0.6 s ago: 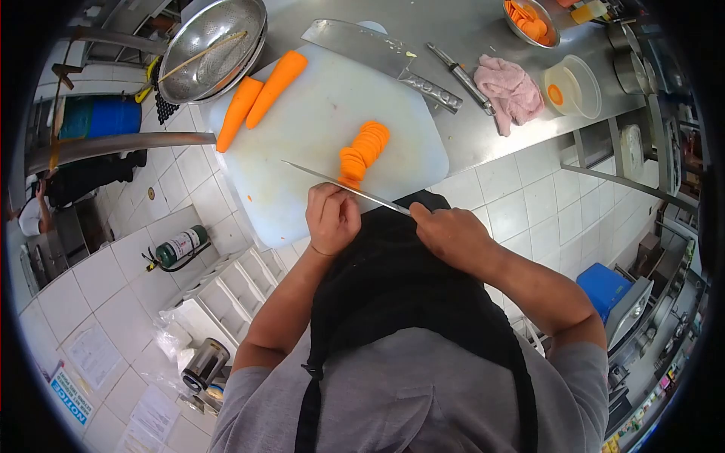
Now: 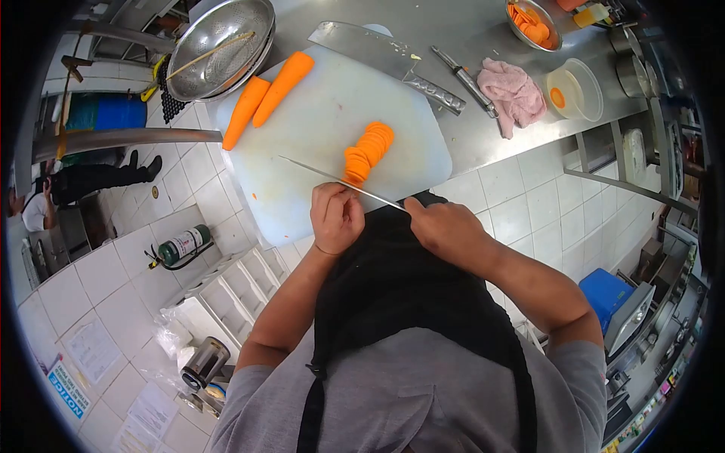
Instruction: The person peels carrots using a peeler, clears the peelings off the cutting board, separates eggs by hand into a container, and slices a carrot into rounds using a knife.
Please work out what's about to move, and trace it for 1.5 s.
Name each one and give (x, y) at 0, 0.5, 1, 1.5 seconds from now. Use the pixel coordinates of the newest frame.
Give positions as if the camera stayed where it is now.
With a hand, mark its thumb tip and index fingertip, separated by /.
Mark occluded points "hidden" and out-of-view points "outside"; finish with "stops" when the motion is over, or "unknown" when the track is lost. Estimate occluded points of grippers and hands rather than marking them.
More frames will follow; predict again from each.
long thin kitchen knife: (359, 190) (360, 188) (371, 197) (376, 204)
right hand: (418, 222)/(421, 215) (413, 216)/(414, 210) (429, 230)/(433, 224) (436, 237)/(438, 231)

